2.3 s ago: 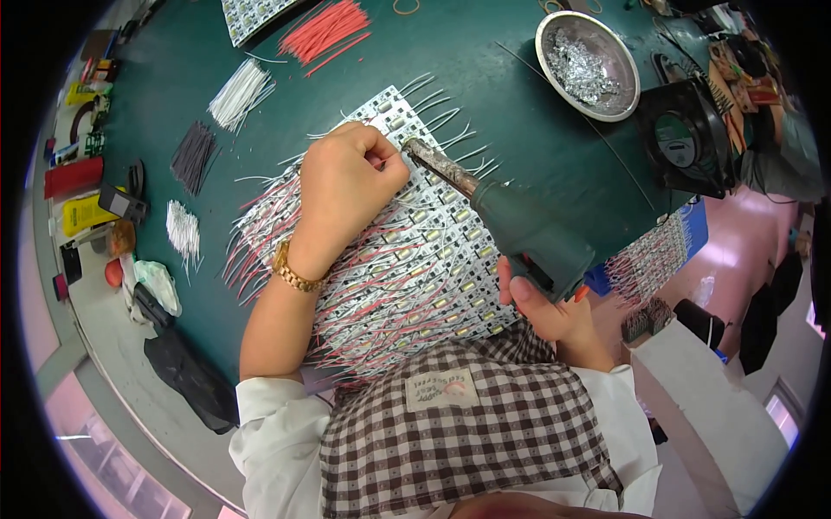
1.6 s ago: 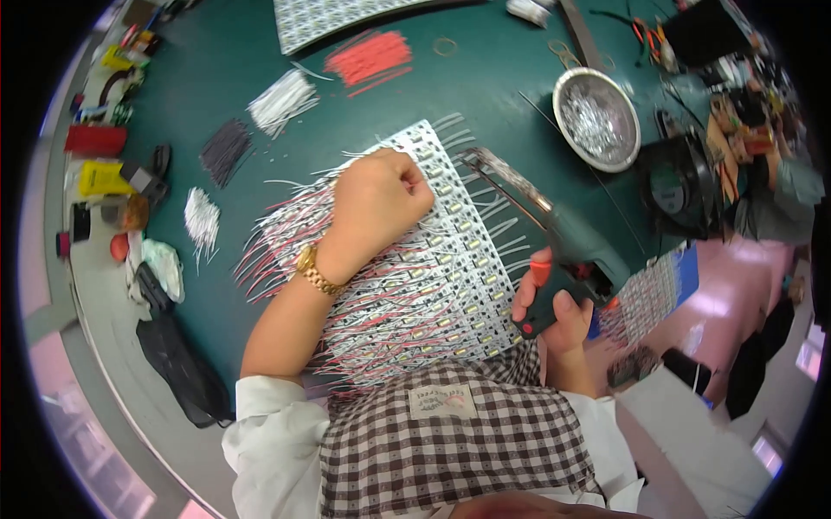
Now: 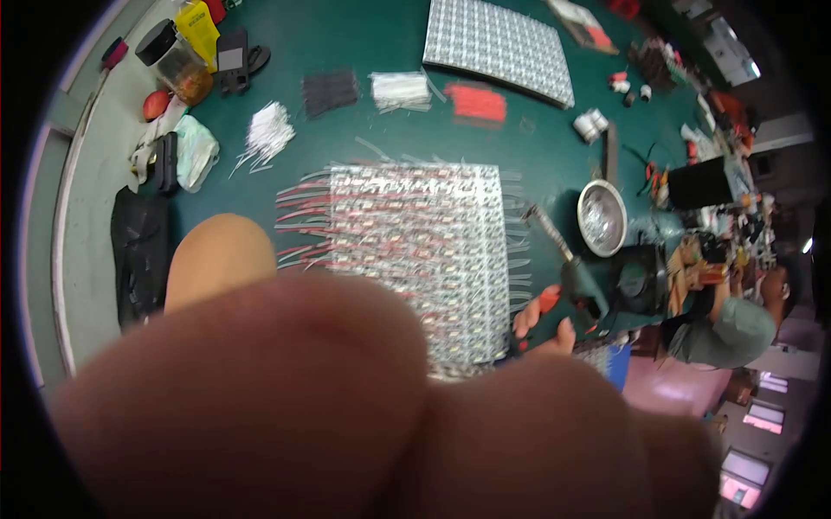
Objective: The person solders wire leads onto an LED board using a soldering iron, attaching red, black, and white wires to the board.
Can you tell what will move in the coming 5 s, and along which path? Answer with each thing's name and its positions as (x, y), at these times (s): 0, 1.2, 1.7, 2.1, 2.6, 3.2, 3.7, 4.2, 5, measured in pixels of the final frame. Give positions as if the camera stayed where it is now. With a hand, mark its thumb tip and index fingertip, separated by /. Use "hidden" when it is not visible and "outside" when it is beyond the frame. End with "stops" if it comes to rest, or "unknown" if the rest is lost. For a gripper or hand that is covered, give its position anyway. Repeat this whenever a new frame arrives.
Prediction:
green soldering gun: (575, 272) (571, 268) (572, 266) (571, 270) (582, 222) (544, 220) (532, 223) (520, 223) (545, 228)
small bunch of black wires: hidden (355, 78) (405, 94) (446, 111) (487, 132) (467, 147) stops
left hand: (559, 413)/(541, 413) (361, 100)/(361, 98) (406, 72)/(407, 82) (445, 110)/(446, 117) (492, 145)/(486, 145) (473, 160)/(467, 158) stops
right hand: (574, 326)/(556, 293) (563, 307)/(548, 275) (562, 307)/(545, 276) (562, 308)/(547, 276) (566, 262)/(553, 235) (536, 255)/(525, 236) (518, 258)/(518, 241) (509, 265)/(515, 234) (533, 265)/(526, 238)

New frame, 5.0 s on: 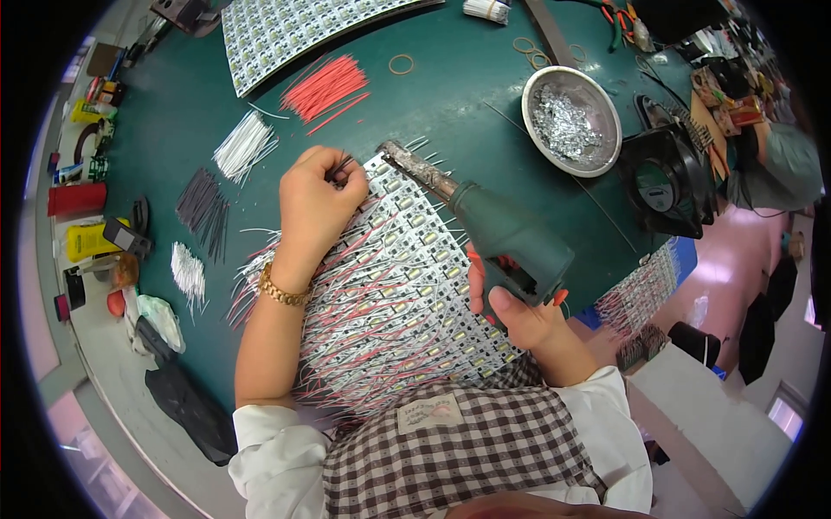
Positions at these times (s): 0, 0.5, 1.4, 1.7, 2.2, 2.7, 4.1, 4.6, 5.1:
green soldering gun: (490, 218) (493, 248) (504, 244) (488, 243) (479, 244) (501, 250) (517, 259) (494, 263) (490, 258)
small bunch of black wires: (339, 169) (343, 180) (343, 175) (349, 180) (352, 178) (358, 177) (364, 203) stops
left hand: (353, 174)/(345, 176) (357, 183)/(352, 177) (361, 184)/(354, 180) (367, 187)/(360, 183) (369, 185)/(363, 179) (368, 182)/(360, 179) (378, 201)/(374, 200) (379, 204)/(375, 201) (384, 206)/(376, 207)
right hand: (489, 298)/(472, 244) (493, 320)/(476, 264) (504, 316)/(484, 267) (487, 316)/(478, 271) (477, 317)/(471, 299) (483, 319)/(469, 292) (516, 332)/(498, 279) (496, 330)/(488, 287) (487, 331)/(491, 298)

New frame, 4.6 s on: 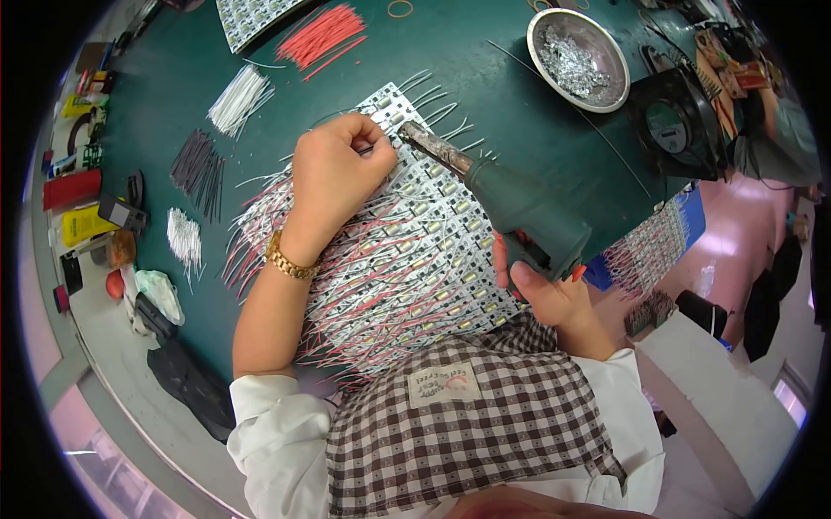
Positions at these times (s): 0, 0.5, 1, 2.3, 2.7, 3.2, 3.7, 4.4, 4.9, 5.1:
green soldering gun: (506, 199) (501, 197) (495, 200) (591, 210) (562, 213) (541, 212) (525, 219) (513, 224) (573, 214) (569, 202)
small bunch of black wires: (365, 149) (367, 149) (368, 150) hidden (376, 154) (376, 159) stops
left hand: (380, 144)/(376, 141) (385, 146)/(377, 148) (384, 145)/(376, 147) (274, 119)/(275, 119) (389, 158)/(384, 153) (389, 162)/(384, 157) (395, 160)/(388, 159) stops
right hand: (512, 271)/(501, 226) (501, 277)/(504, 240) (498, 279)/(498, 248) (581, 286)/(555, 223) (562, 291)/(536, 231) (544, 290)/(518, 234) (518, 286)/(515, 262) (509, 299)/(510, 294) (556, 291)/(534, 241) (559, 288)/(537, 222)

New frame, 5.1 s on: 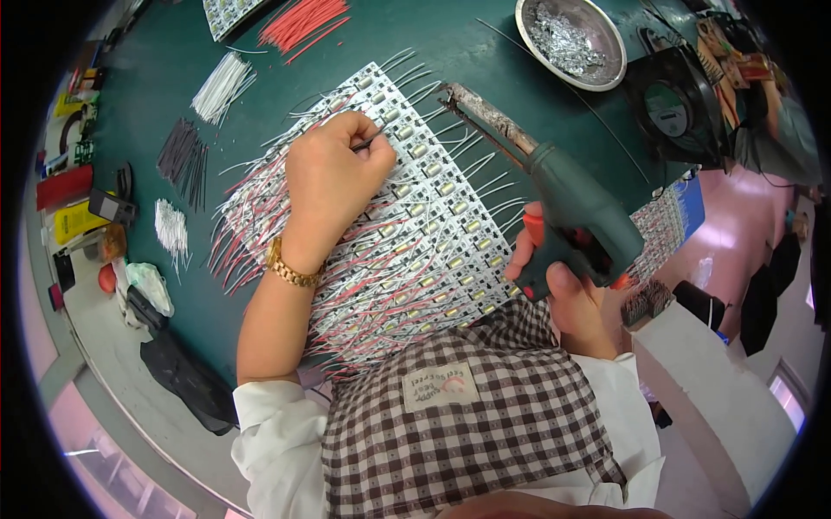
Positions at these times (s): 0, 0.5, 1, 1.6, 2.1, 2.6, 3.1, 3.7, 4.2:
green soldering gun: (561, 183) (575, 202) (515, 229) (507, 232) (579, 242) (548, 241) (513, 256) (504, 254) (526, 261)
small bunch of black wires: (364, 143) (352, 152) (370, 162) (374, 161) (375, 164) (376, 167) (377, 169) (381, 173) (388, 170)
left hand: (377, 142)/(373, 142) (376, 142)/(368, 141) (383, 158)/(377, 157) (388, 159)/(381, 158) (380, 155)/(373, 155) (311, 127)/(309, 127) (393, 171)/(388, 168) (396, 174)/(391, 171) (400, 174)/(393, 170)
right hand: (550, 275)/(527, 204) (572, 283)/(539, 218) (522, 301)/(504, 251) (506, 303)/(504, 294) (550, 320)/(535, 255) (539, 311)/(519, 258) (510, 324)/(493, 272) (496, 324)/(491, 305) (505, 334)/(498, 300)

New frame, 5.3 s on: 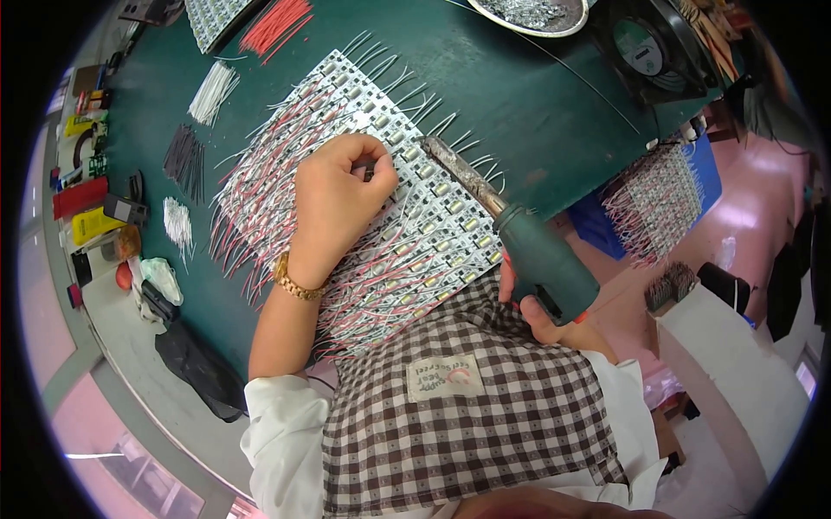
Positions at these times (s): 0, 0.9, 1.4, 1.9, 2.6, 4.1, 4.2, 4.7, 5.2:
green soldering gun: (522, 236) (500, 242) (553, 255) (543, 241) (522, 254) (537, 249) (539, 247) (539, 259) (535, 261)
small bunch of black wires: (367, 170) (367, 161) (370, 159) (372, 167) (376, 178) hidden hidden (379, 190) (381, 189)
left hand: (382, 164)/(379, 161) (382, 162)/(378, 161) (384, 162)/(383, 160) (288, 142)/(284, 141) (394, 176)/(387, 176) (297, 157)/(294, 156) (302, 149)/(302, 149) (397, 189)/(394, 185) (397, 191)/(394, 187)
right hand: (511, 302)/(506, 279) (499, 313)/(487, 288) (508, 299)/(499, 261) (523, 311)/(513, 246) (513, 316)/(504, 270) (520, 304)/(517, 286) (521, 305)/(520, 283) (525, 316)/(518, 298) (524, 314)/(517, 302)

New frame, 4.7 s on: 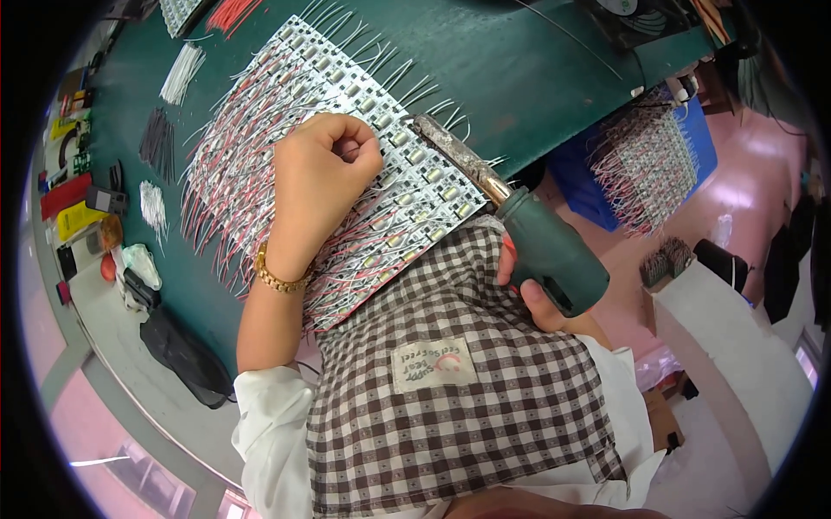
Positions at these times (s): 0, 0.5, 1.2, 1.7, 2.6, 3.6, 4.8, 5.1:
green soldering gun: (527, 221) (523, 223) (508, 225) (548, 220) (498, 205) (490, 209) (527, 206) (548, 180)
left hand: (367, 148)/(364, 145) (367, 150)/(365, 147) (378, 148)/(376, 147) (380, 150)/(374, 150) (340, 157)/(366, 130) (351, 151)/(372, 130) (353, 163)/(371, 138) (308, 150)/(323, 129)
right hand: (514, 284)/(505, 264) (513, 282)/(504, 268) (508, 295)/(499, 275) (529, 293)/(519, 233) (496, 276)/(493, 260) (490, 281)/(481, 253) (515, 284)/(496, 215) (545, 257)/(515, 197)

